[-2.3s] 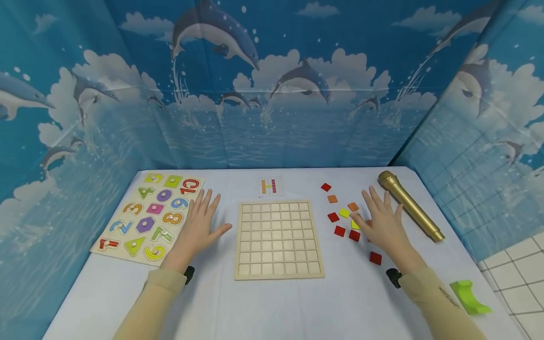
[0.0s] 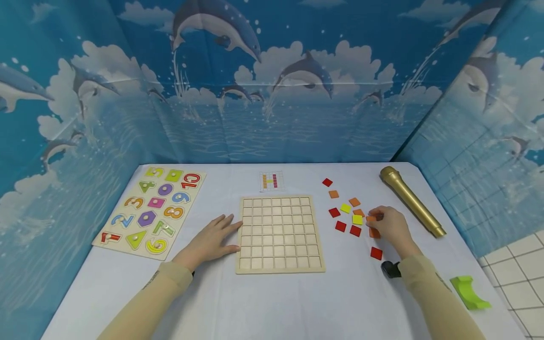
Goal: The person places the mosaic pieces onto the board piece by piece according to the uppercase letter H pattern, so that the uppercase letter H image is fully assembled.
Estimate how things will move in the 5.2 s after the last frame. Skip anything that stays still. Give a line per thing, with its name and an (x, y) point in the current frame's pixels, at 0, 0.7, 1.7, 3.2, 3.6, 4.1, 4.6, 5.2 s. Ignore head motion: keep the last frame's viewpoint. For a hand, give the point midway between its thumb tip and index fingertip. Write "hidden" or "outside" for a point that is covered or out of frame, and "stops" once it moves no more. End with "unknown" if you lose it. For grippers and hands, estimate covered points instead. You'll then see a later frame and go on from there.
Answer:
orange square mosaic tile: (371, 220) (347, 208) (260, 208) stops
right hand: (377, 220) (353, 205) (267, 205) (342, 213) (378, 219) (385, 221) (382, 225) (381, 233)

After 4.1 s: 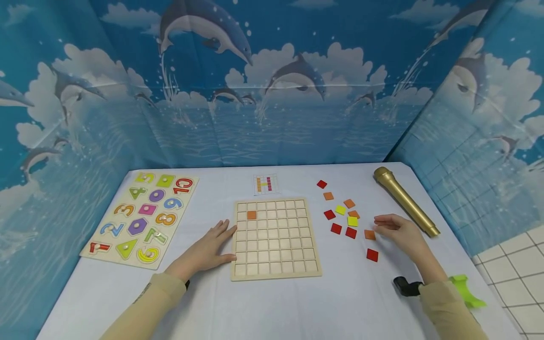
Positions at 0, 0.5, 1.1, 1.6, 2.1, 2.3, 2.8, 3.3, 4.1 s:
orange square mosaic tile: (370, 235) (370, 235) (370, 235) (370, 233) (303, 221) (276, 220) (254, 223) stops
right hand: (380, 223) (378, 226) (376, 234) (375, 231) (308, 218) (282, 219) (261, 220) (260, 224) (300, 204)

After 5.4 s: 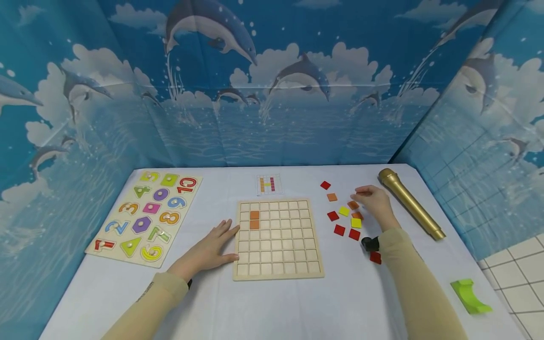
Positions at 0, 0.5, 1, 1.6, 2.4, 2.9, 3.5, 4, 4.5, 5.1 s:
orange square mosaic tile: (353, 205) (352, 204) (352, 205) (331, 197) (260, 227) (255, 233) stops
right hand: (363, 193) (361, 202) (361, 204) (338, 193) (268, 225) (263, 231) (263, 234) (272, 225) (313, 204) (354, 200)

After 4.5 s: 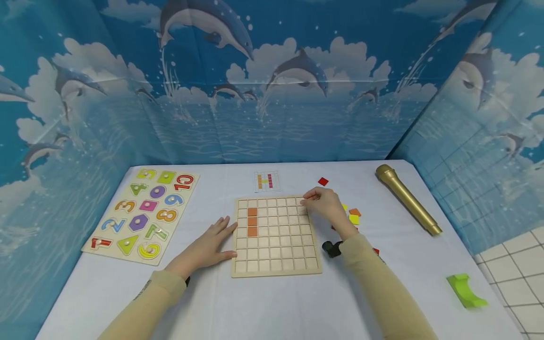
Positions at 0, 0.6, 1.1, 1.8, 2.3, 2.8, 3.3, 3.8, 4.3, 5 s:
orange square mosaic tile: (354, 212) (354, 212) (354, 212) (354, 212) (355, 212) (357, 210) (310, 210) (262, 231) (253, 241) (252, 242)
right hand: (311, 201) (352, 196) (364, 197) (362, 205) (360, 210) (363, 201) (317, 206) (270, 230) (261, 238) (262, 241)

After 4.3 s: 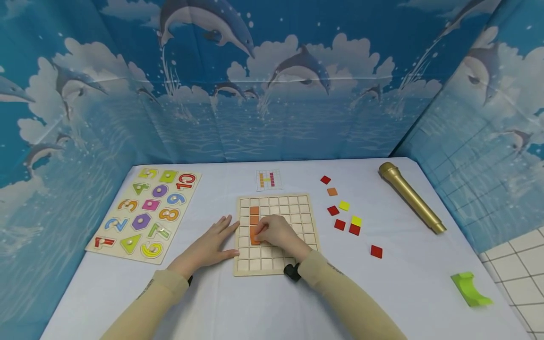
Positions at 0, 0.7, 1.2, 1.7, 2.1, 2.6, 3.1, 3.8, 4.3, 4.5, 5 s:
orange square mosaic tile: (332, 192) (332, 192) (332, 192) (332, 192) (332, 192) (332, 192) (332, 193) (333, 194) (333, 194) (330, 193) (298, 207)
right hand: (263, 237) (264, 240) (295, 209) (339, 181) (341, 180) (341, 182) (340, 185) (339, 193) (340, 193) (337, 191) (305, 205)

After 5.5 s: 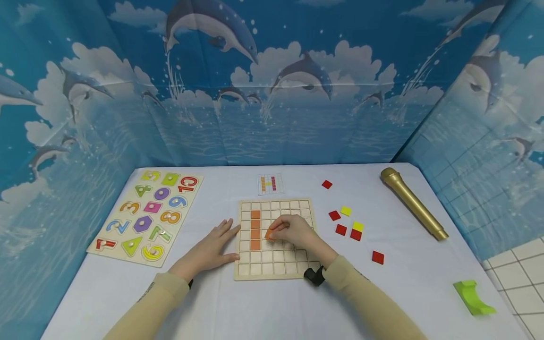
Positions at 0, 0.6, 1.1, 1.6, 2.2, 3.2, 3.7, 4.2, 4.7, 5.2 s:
orange square mosaic tile: (270, 234) (258, 252) (255, 256) stops
right hand: (278, 233) (266, 249) (263, 254) (264, 255) (270, 249) (353, 208) (357, 203) (356, 203) (354, 208) (353, 211)

